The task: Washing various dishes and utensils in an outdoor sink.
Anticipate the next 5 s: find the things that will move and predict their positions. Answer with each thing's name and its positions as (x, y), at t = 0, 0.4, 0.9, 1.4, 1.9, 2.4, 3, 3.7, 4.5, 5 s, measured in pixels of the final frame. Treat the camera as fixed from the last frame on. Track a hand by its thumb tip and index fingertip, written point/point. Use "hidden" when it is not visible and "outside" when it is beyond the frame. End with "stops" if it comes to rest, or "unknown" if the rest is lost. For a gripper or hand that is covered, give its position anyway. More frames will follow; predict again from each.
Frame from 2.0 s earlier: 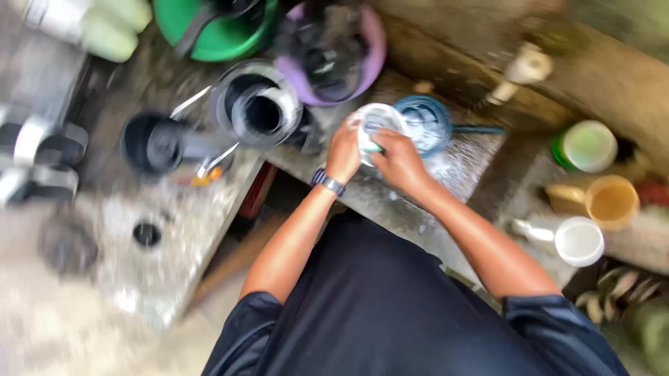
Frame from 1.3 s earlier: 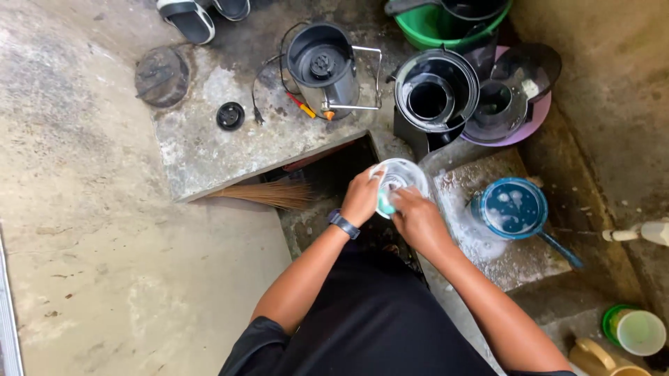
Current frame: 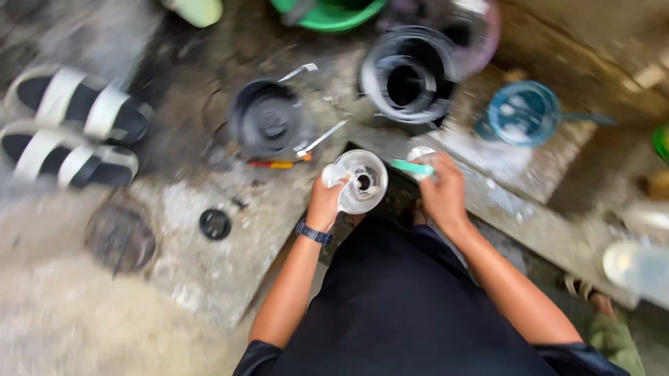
metal juicer filter basket: (360, 181) outside outside outside outside outside outside outside outside outside
round green sponge: (412, 167) (489, 186) (569, 224) outside outside (590, 180) (557, 170) (510, 166) (665, 180) outside
blue water dipper with handle: (522, 114) (522, 114) (522, 114) (522, 114) (520, 137) (520, 147) (529, 150) (491, 138) (496, 127) (496, 127)
left hand: (346, 181)/(349, 174) (491, 211)/(495, 197) (615, 220)/(637, 202) (602, 181)/(608, 162) (590, 173)/(604, 139) (577, 183)/(585, 168) (511, 128)/(504, 126) (486, 118)/(473, 114) (581, 129)/(586, 122) (582, 131)/(585, 119)
right hand: (414, 173)/(411, 167) (524, 222)/(517, 202) (617, 220)/(603, 213) outside outside (636, 187)/(647, 173) (593, 176)/(607, 166) (541, 176)/(553, 167) outside outside

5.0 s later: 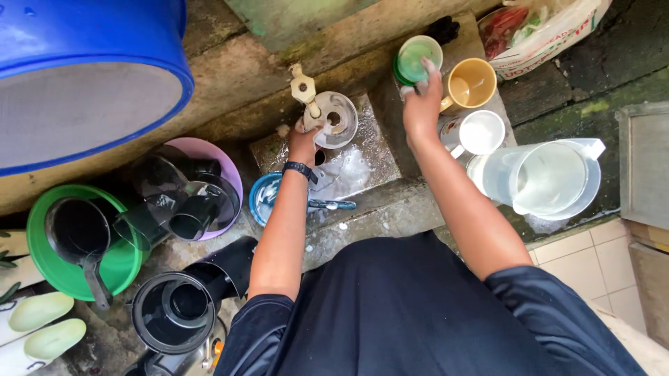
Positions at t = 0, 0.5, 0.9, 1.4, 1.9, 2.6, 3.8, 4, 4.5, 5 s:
metal juicer filter basket: (333, 120) (309, 118) (286, 143) (280, 138) (310, 126) (311, 115) (289, 167) (289, 168) (274, 156) (277, 160)
left hand: (321, 127)/(315, 111) (305, 130)/(290, 110) (295, 141)/(294, 141) (301, 139)/(292, 126) (316, 100)/(319, 97) (321, 115)/(326, 111) (269, 180)/(276, 187) (284, 163)/(292, 156) (275, 189)/(280, 197) (279, 193)/(283, 199)
right hand: (407, 88)/(422, 57) (328, 122)/(321, 110) (297, 113)/(297, 113) (332, 115)/(334, 109) (349, 126)/(348, 122) (348, 128)/(344, 120) (331, 157)/(330, 141) (322, 158)/(321, 151) (319, 154)/(316, 128) (321, 142)/(322, 130)

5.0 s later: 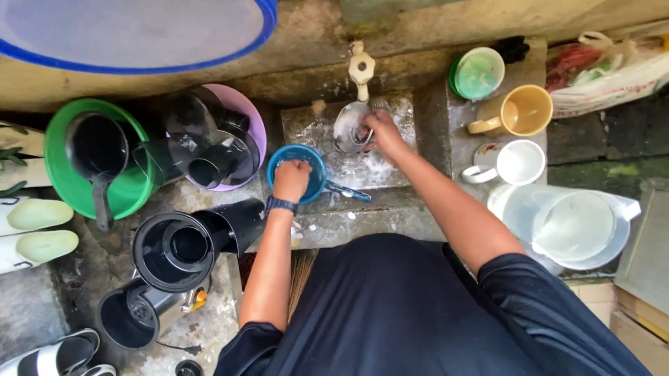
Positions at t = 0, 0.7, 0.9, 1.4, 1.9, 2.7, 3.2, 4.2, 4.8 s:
metal juicer filter basket: (353, 127) (359, 133) (365, 134) (362, 125) (368, 104) (361, 110) (348, 121) (359, 133) (353, 123)
left hand: (306, 162)/(308, 169) (321, 145)/(320, 149) (308, 161)/(305, 166) (345, 124)/(356, 115) (370, 135)/(372, 120) (364, 110)/(367, 108) (354, 137)/(355, 123) (337, 132)/(344, 129) (293, 151)/(302, 160)
right hand: (364, 122)/(367, 111) (373, 119)/(369, 123) (379, 117)/(372, 123) (376, 112)/(365, 119) (395, 82)/(379, 94) (378, 94)/(374, 94) (354, 119)/(341, 94) (356, 121)/(360, 116) (351, 144)/(348, 141)

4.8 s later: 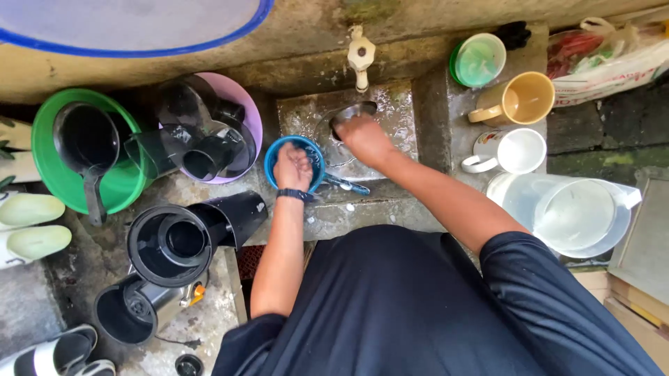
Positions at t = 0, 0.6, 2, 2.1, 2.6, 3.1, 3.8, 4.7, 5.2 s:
metal juicer filter basket: (350, 116) (335, 107) (369, 101) (362, 99) (376, 94) (367, 89) (398, 86) (386, 73) (366, 89)
left hand: (289, 145)/(298, 154) (297, 155)/(295, 162) (367, 118)/(370, 102) (362, 128)/(367, 116) (357, 115)/(346, 89) (351, 93)/(343, 98) (353, 57)/(362, 58) (377, 67)/(368, 65) (354, 75)/(352, 77)
right hand: (348, 137)/(345, 134) (344, 135)/(335, 128) (374, 72)/(372, 84) (379, 69)/(363, 85) (380, 88)/(378, 80) (378, 88)/(382, 86) (408, 97)/(410, 85) (404, 71)/(417, 49) (375, 76)/(379, 69)

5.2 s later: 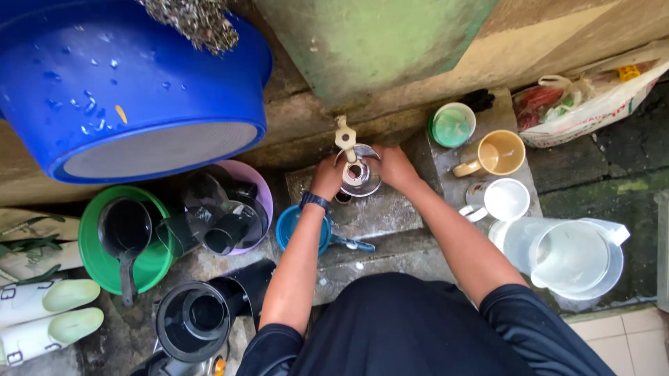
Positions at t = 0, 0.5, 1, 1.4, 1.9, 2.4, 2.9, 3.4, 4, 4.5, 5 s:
metal juicer filter basket: (359, 171) (360, 162) (356, 172) (356, 171) (353, 177) (362, 183) (364, 193) (362, 189) (363, 189) (364, 189) (367, 193)
round green sponge: (452, 128) (452, 128) (452, 128) (452, 128) (452, 128) (441, 131) (365, 207) (353, 206) (357, 202) (354, 199) (357, 194)
left hand: (346, 159)/(346, 159) (351, 167)/(344, 155) (346, 164)/(338, 158) (347, 170)/(343, 163) (349, 172)/(352, 166) (351, 177)/(348, 169) (351, 181)/(352, 181) (352, 174)/(353, 176) (348, 189)/(341, 185) (352, 193)/(353, 185) (350, 195)/(350, 187)
right hand: (364, 164)/(368, 156) (367, 157)/(373, 153) (366, 154)/(376, 162) (364, 161)/(373, 164) (399, 157)/(410, 153) (444, 144)/(453, 140) (379, 225)/(372, 214) (365, 228)/(358, 215) (358, 211)/(354, 202) (358, 207)/(355, 199) (358, 205)/(355, 196)

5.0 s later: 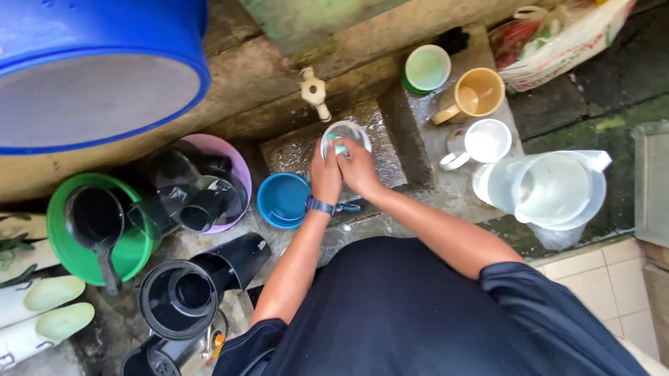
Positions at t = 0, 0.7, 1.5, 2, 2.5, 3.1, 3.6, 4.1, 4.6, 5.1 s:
metal juicer filter basket: (346, 141) (337, 155) (337, 157) (347, 155) (320, 157) (299, 178) (286, 188) (279, 193) (285, 193) (301, 183)
round green sponge: (339, 148) (348, 169) (367, 157) (353, 129) (343, 164) (339, 177) (364, 161) (338, 179) (330, 179) (332, 185)
left hand: (328, 144)/(328, 138) (327, 142)/(333, 139) (327, 148)/(331, 143) (346, 158)/(353, 145) (314, 158)/(327, 149) (300, 180)/(304, 165) (287, 189)/(285, 178) (273, 202)/(281, 190) (281, 204)/(284, 199) (301, 204)/(304, 197)
right hand: (339, 156)/(335, 147) (367, 164)/(366, 160) (369, 165)/(366, 159) (368, 152)/(359, 136) (380, 153)/(383, 137) (349, 174)/(349, 156) (366, 163)/(360, 144) (340, 169)/(326, 165) (326, 166)/(321, 172) (319, 171)/(311, 174)

